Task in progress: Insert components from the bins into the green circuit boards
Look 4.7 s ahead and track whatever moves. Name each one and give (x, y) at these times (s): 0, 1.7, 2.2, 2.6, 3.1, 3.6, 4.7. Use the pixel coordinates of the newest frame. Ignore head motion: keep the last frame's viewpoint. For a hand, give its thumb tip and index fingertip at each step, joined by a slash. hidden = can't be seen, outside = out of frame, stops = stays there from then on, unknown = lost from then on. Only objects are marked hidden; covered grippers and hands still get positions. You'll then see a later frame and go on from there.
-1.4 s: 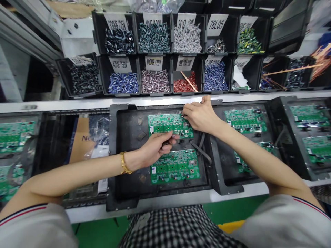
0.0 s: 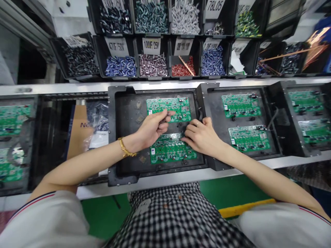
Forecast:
black tray holding two green circuit boards: (158, 134) (183, 135) (196, 132) stops
bunch of small black capacitors: hidden hidden (87, 57) (41, 9) (190, 88) (207, 95) (208, 107)
small blue capacitors: hidden hidden hidden (216, 52) (219, 53) (217, 87) (216, 96)
left hand: (168, 110)/(174, 115) (137, 105)/(131, 89) (95, 54)/(89, 55) (58, 2)/(60, 9) (187, 82)/(195, 77) (211, 88)/(216, 83) (209, 99)/(217, 103)
right hand: (182, 137)/(189, 137) (210, 136)/(213, 133) (220, 61)/(216, 65) (219, 52)/(213, 55) (220, 53)/(214, 56) (221, 85)/(214, 87) (218, 95)/(214, 99)

